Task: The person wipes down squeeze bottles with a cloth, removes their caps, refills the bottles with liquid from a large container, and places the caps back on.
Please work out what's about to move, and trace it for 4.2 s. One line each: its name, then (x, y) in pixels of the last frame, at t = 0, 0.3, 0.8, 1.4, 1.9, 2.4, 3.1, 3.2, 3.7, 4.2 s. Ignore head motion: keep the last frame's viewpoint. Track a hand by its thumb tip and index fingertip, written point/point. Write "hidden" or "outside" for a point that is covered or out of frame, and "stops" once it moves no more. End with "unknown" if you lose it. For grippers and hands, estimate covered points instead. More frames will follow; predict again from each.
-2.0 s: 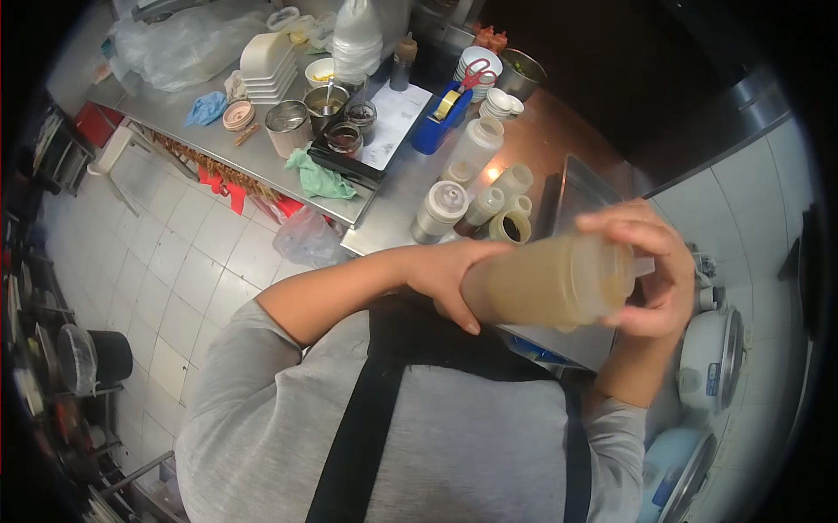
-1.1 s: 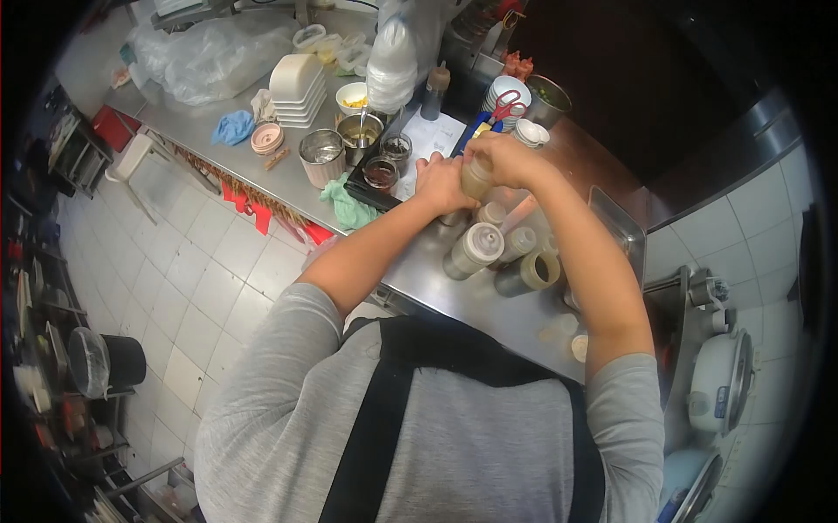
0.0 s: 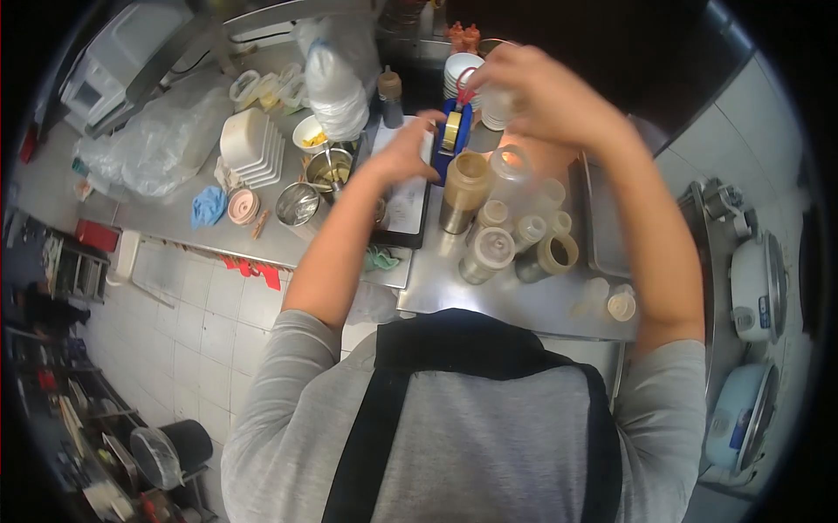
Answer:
large translucent nozzle cap: (496, 102) (699, 200) (620, 300) hidden hidden hidden hidden hidden (617, 284) (617, 284)
small dark sauce squeeze bottle: (390, 99) (393, 95) (397, 89) (444, 145) (477, 284) (460, 282) (452, 293) (446, 287) (455, 267) (462, 252)
small yellowish nozzle cap: (389, 80) (389, 79) (390, 78) (391, 74) (485, 279) (472, 270) (460, 287) (454, 280) hidden hidden
left hand: (435, 174)/(445, 120) (414, 81)/(377, 75) (414, 98)/(393, 78) (447, 115)/(411, 69) (483, 297)/(460, 252) (470, 290)/(443, 259) (469, 310)/(462, 252) (468, 303)/(449, 248) (456, 272)/(442, 249) (472, 265)/(442, 226)
right hand: (517, 118)/(481, 86) (691, 212)/(702, 168) (614, 309)/(633, 294) (632, 259)/(651, 246) (457, 305)/(495, 276) (444, 286)/(491, 263) (474, 299)/(447, 279) (470, 288)/(443, 271) (452, 267)/(451, 254) (515, 323)/(506, 314)

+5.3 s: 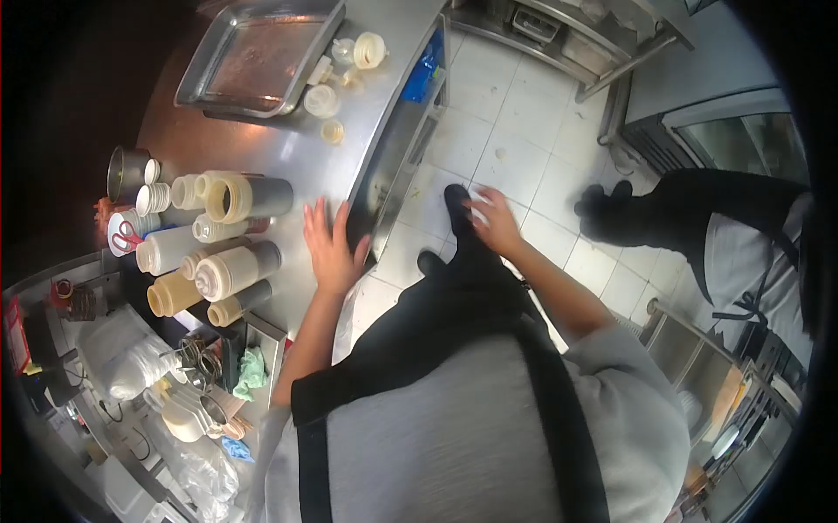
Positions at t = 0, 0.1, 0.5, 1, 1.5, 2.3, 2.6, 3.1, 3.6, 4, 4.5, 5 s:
small yellowish nozzle cap: (500, 154) (500, 154) (500, 154) (500, 154) (500, 154) (476, 159) (477, 161) (518, 170) (384, 15) hidden hidden hidden
wide cream bottle cap: (369, 51) (369, 51) (369, 51) (369, 51) (369, 51) (369, 51) (369, 51) (369, 51) (369, 51) (363, 59) (357, 67) (353, 65)
small amber cap: (333, 131) (333, 131) (333, 131) (333, 131) (333, 131) (333, 131) (333, 131) (333, 131) (333, 131) (333, 131) (345, 102) (343, 94)
left hand: (365, 237)/(345, 202) (369, 215)/(354, 178) (405, 124)/(431, 99) (435, 34)/(458, 13) (404, 49)/(415, 26) (378, 41)/(389, 18) (376, 41)/(382, 19) (428, 30)/(445, 20) (444, 32)/(447, 18) (410, 85)/(396, 63) (336, 118)/(274, 120) (356, 85)/(278, 93)
right hand: (472, 218)/(466, 201) (517, 270)/(518, 255) (554, 264)/(563, 255) (535, 159)/(535, 150) (508, 150)/(505, 145) (480, 146)/(479, 154) (479, 150)/(475, 154) (515, 163)/(517, 159) outside (371, 47)/(350, 34) (357, 75)/(335, 52) (352, 77)/(318, 30)

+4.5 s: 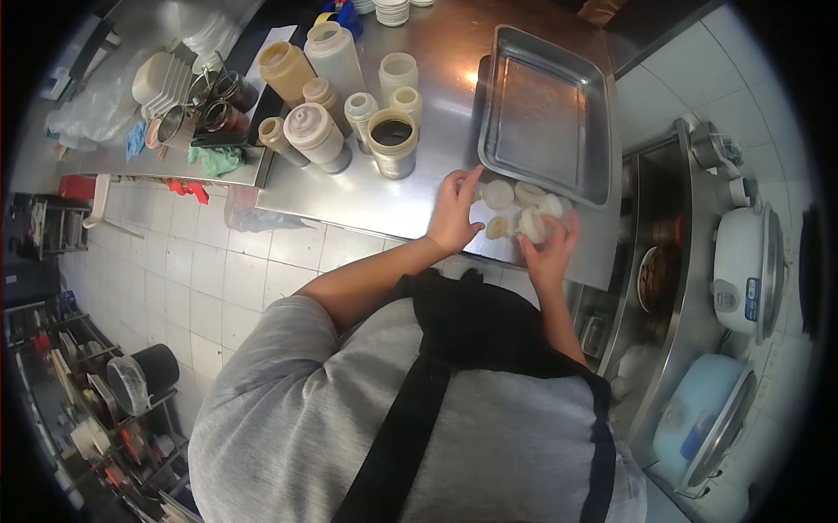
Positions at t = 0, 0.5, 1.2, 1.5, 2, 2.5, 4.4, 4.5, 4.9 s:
large translucent nozzle cap: (529, 194) (530, 195) (550, 174) (551, 175) (551, 175) (551, 175) hidden hidden hidden
wide cream bottle cap: (532, 226) (534, 227) (547, 202) (546, 201) (546, 201) (546, 201) (546, 201) hidden hidden
round translucent white cap: (498, 195) (509, 200) (522, 175) (522, 174) (522, 174) (522, 174) hidden hidden hidden
small amber cap: (496, 228) (505, 225) (521, 196) (513, 196) (513, 196) (513, 196) (513, 196) (513, 196) hidden
clear dome cap: (555, 207) (553, 213) (569, 198) (575, 192) (573, 197) (573, 197) hidden hidden hidden
left hand: (480, 224)/(479, 169) (513, 240)/(506, 171) (526, 209)/(526, 137) (523, 216)/(521, 147) (519, 215)/(507, 155) unknown
right hand: (523, 239)/(546, 219) (521, 239)/(569, 207) (534, 213)/(575, 171) (538, 220)/(587, 191) (553, 214)/(596, 198) (555, 216)/(599, 202) (588, 310)/(587, 305) (583, 296)/(582, 290) (587, 227)/(586, 230)

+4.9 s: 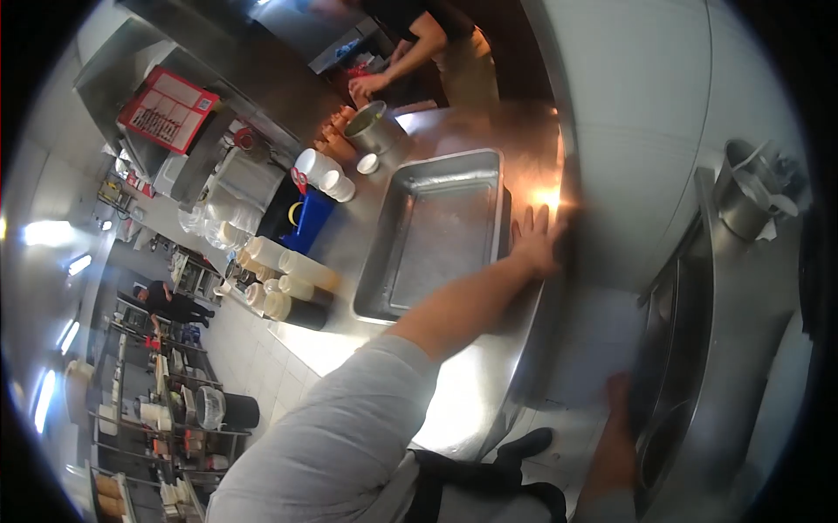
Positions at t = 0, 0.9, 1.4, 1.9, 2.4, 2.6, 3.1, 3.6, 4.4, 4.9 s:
large plastic jug: hidden (644, 289) (644, 289) (644, 289) (646, 303) (644, 311) (646, 313) (652, 320) (640, 314) (552, 390)
left hand: (558, 270)/(561, 222) (560, 254)/(550, 220) (556, 254)/(551, 218) (556, 254)/(555, 219) (556, 255)/(555, 221) (552, 253)/(548, 223) (538, 252)/(541, 235) (527, 252)/(537, 232) (554, 269)/(553, 234) (557, 257)/(548, 212)
right hand: (611, 375)/(610, 379) (668, 305)/(676, 306) (669, 287)/(678, 292) (663, 270)/(674, 278) (666, 300)/(676, 304) (666, 310)/(676, 314) (667, 304)/(677, 309) (663, 298)/(674, 303) (649, 303)/(660, 306) (563, 386)/(577, 383)

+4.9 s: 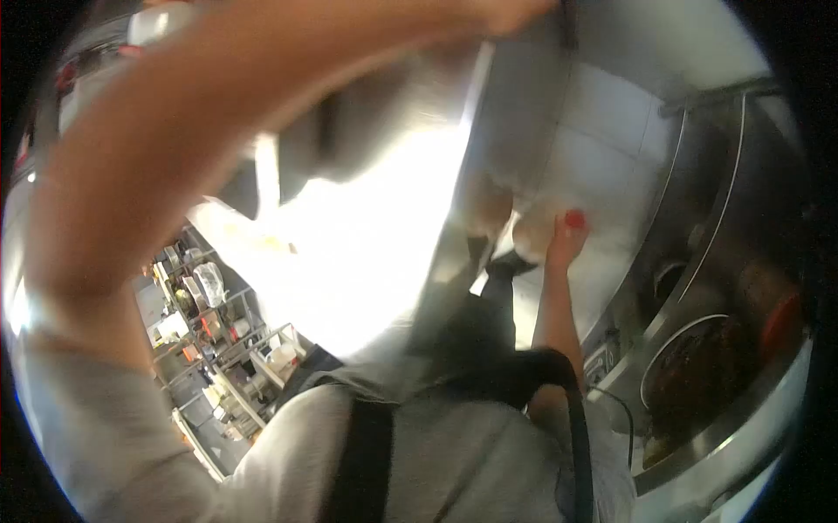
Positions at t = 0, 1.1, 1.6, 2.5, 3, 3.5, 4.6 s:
large plastic jug: (542, 230) (149, 502) (135, 485) (127, 511) (134, 495) (119, 476) (158, 472)
red jug cap: (575, 218) hidden outside hidden hidden hidden hidden
left hand: outside (148, 341)/(128, 348) (122, 374)/(100, 372) (207, 349)/(232, 343) (113, 381)/(111, 415) (111, 366)/(108, 391) (174, 519)/(160, 517)

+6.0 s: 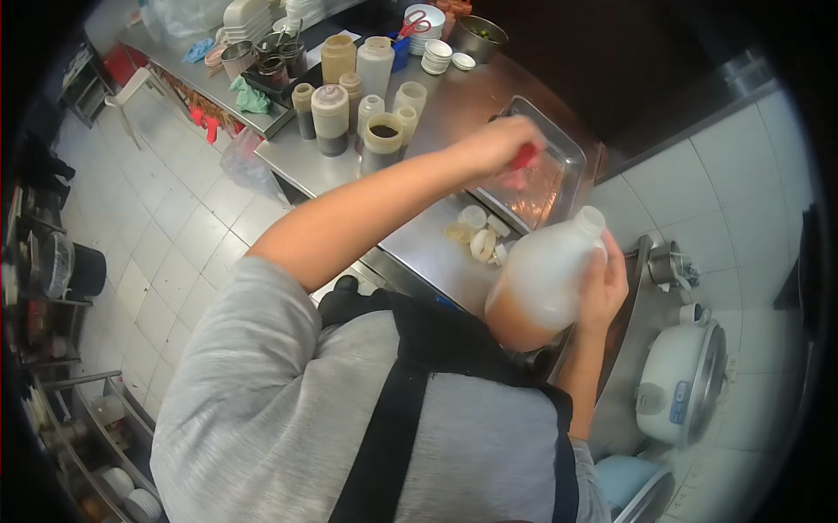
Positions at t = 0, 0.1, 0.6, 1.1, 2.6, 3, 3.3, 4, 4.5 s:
large plastic jug: (543, 284) (530, 255) (465, 154) (447, 137) stops
red jug cap: (522, 157) (462, 176) (427, 186) (419, 178) hidden hidden hidden hidden hidden
left hand: (542, 147)/(543, 159) (480, 160)/(483, 176) (437, 199)/(453, 174) (428, 182)/(446, 168) (427, 179)/(440, 184) (426, 178)/(438, 185) (427, 177)/(438, 185) (429, 179)/(434, 187) (428, 181)/(431, 188)
right hand: (596, 249)/(600, 229) (580, 208)/(580, 190) (466, 84)/(472, 84) (429, 73)/(439, 78) (421, 85)/(434, 93) stops

